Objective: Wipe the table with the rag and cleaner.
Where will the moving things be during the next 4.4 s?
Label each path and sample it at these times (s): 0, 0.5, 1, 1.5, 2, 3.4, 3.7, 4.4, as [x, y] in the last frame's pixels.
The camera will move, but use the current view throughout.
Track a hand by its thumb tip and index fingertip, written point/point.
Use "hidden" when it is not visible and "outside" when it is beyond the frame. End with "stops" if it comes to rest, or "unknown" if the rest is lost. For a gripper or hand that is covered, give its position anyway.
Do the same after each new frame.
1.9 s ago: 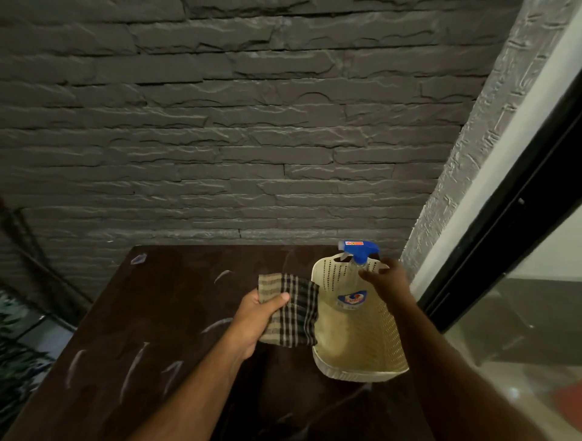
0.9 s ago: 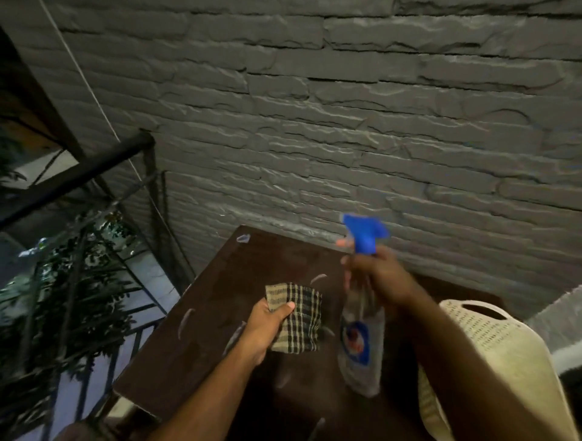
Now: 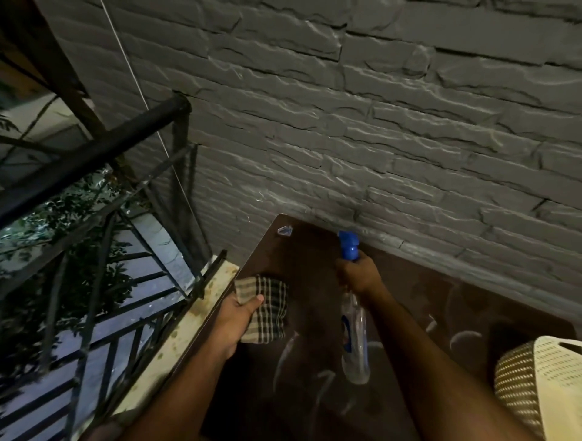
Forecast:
plaid rag: [263, 309] [267, 345] [273, 382] [249, 419] [264, 359] [297, 229] [291, 226] [298, 227]
clear spray bottle with blue nozzle: [353, 312] [368, 376] [395, 437] [408, 439] [399, 391] [341, 266] stops
left hand: [261, 297]/[263, 292] [265, 333]/[264, 326] [270, 373]/[268, 361] [246, 407]/[242, 397] [261, 342]/[258, 334] [306, 235]/[297, 222] [294, 231]/[288, 215] [312, 241]/[310, 227]
right hand: [335, 269]/[340, 263] [328, 327]/[330, 320] [346, 393]/[345, 380] [361, 385]/[363, 373] [372, 339]/[375, 327] [324, 237]/[329, 240] stops

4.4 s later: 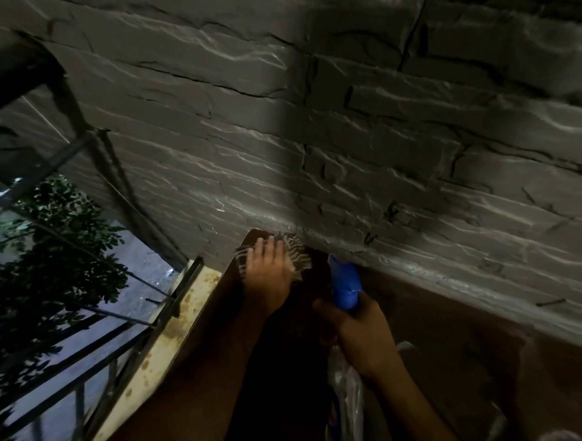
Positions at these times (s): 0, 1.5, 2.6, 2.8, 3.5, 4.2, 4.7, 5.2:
plaid rag: [277, 254] [241, 288] [269, 343] [235, 306] [250, 342] [207, 352] [250, 417] outside
clear spray bottle with blue nozzle: [345, 364] [324, 424] outside outside outside outside outside outside
left hand: [300, 277]/[297, 250] [254, 308]/[242, 280] [288, 382]/[291, 348] [254, 330]/[249, 297] [253, 359]/[257, 322] [235, 371]/[225, 333] [247, 417]/[254, 375] outside/[246, 413]
right hand: [314, 304]/[322, 299] [288, 356]/[296, 352] [266, 408]/[276, 394] [283, 433]/[295, 417] outside outside outside outside

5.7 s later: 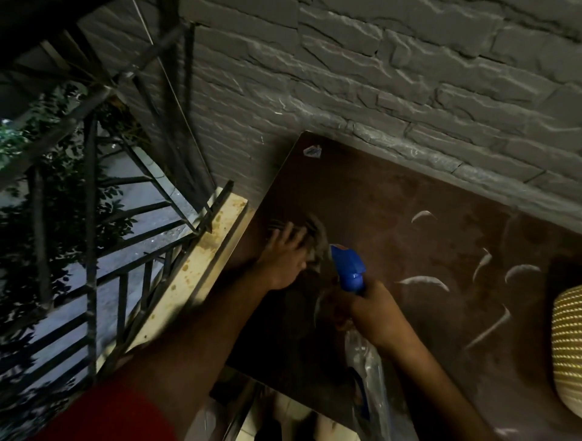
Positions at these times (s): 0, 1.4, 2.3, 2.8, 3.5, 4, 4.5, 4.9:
plaid rag: [302, 241] [300, 292] [276, 246] [278, 278] [258, 279] [253, 293] [258, 329] [237, 307]
clear spray bottle with blue nozzle: [362, 350] [362, 413] [352, 393] [340, 383] [319, 392] [315, 416] outside outside
left hand: [300, 257]/[305, 233] [296, 308]/[302, 284] [286, 276]/[287, 252] [272, 297]/[278, 270] [254, 284]/[263, 258] [262, 313]/[263, 283] [244, 328]/[249, 297] [240, 317]/[235, 289]
right hand: [331, 298]/[333, 287] [322, 350]/[326, 334] [306, 347]/[309, 328] [299, 343]/[300, 326] [279, 337]/[281, 327] [272, 349]/[274, 341] [302, 403]/[303, 393] [321, 427]/[324, 411]

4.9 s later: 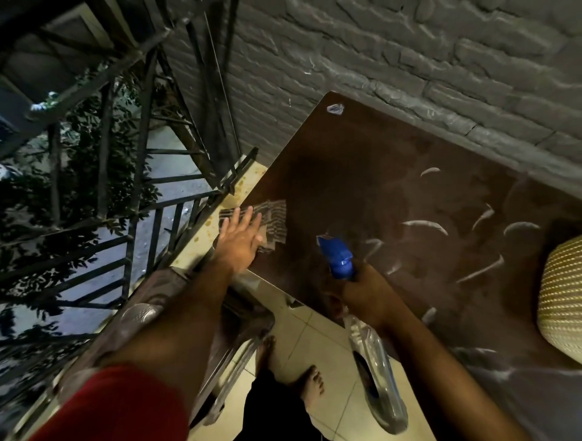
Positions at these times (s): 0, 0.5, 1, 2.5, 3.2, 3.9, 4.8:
plaid rag: [258, 225] [268, 227] [265, 242] [283, 210] [322, 210] [323, 245] [346, 197]
clear spray bottle with blue nozzle: [364, 336] [348, 321] [334, 309] [372, 323] [404, 318] [409, 315] [421, 228]
left hand: [260, 232]/[258, 211] [270, 244]/[276, 224] [256, 244]/[265, 223] [287, 219]/[286, 203] [331, 232]/[341, 209] [327, 271]/[344, 245] [361, 207]/[364, 195]
right hand: [322, 288]/[325, 277] [314, 271]/[315, 258] [308, 260]/[308, 247] [343, 276]/[346, 273] [377, 274]/[379, 269] [388, 261]/[389, 254] [401, 194]/[405, 191]

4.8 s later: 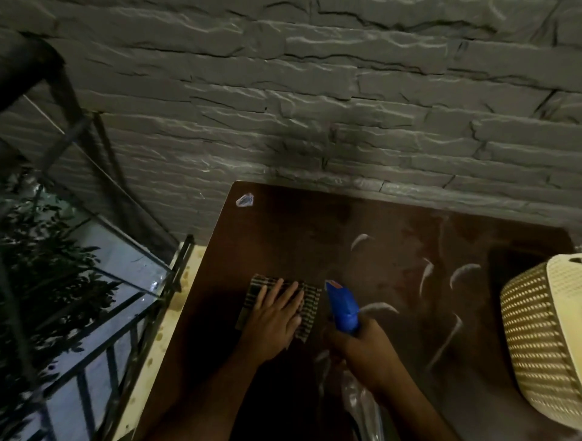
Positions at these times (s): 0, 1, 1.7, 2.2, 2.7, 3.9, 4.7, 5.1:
plaid rag: [280, 306] [301, 209] [289, 214] [289, 214] [290, 221] [294, 218] [308, 221] [326, 210]
clear spray bottle with blue nozzle: [356, 380] [366, 268] [372, 295] [363, 338] [381, 326] [394, 290] [401, 283] [403, 293]
left hand: [299, 315]/[299, 294] [314, 207]/[308, 191] [306, 213]/[297, 196] [306, 217]/[299, 198] [307, 227]/[300, 206] [312, 218]/[303, 201] [331, 229]/[323, 209] [340, 212]/[340, 195]
right hand: [323, 335]/[326, 327] [348, 236]/[352, 233] [359, 254]/[364, 252] [341, 315]/[349, 315] [360, 279]/[365, 275] [384, 242]/[390, 240] [385, 233]/[390, 232] [385, 257]/[390, 261]

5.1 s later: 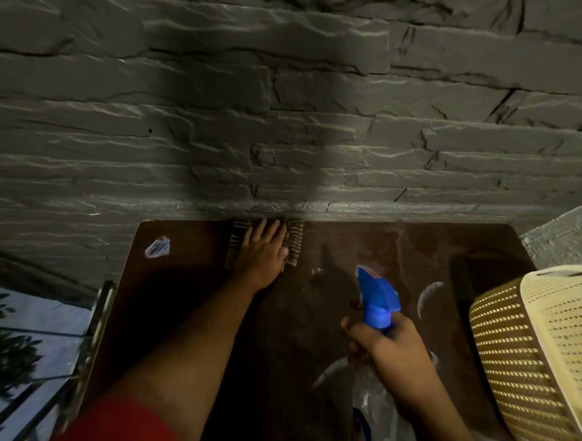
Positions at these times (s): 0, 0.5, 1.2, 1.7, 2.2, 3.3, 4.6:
plaid rag: [266, 243] [291, 241] [251, 249] [259, 250] [305, 312] [265, 311] outside
clear spray bottle with blue nozzle: [375, 373] [350, 352] [378, 379] [390, 399] [379, 422] outside outside
left hand: [284, 244]/[281, 222] [308, 255]/[303, 231] [271, 242]/[249, 227] [291, 256]/[283, 233] [322, 334]/[330, 307] [279, 317]/[283, 287] outside/[301, 423]
right hand: [344, 322]/[352, 323] [323, 297]/[331, 301] [347, 330]/[353, 321] [356, 342]/[361, 342] [349, 357]/[355, 357] [343, 397]/[349, 391] outside

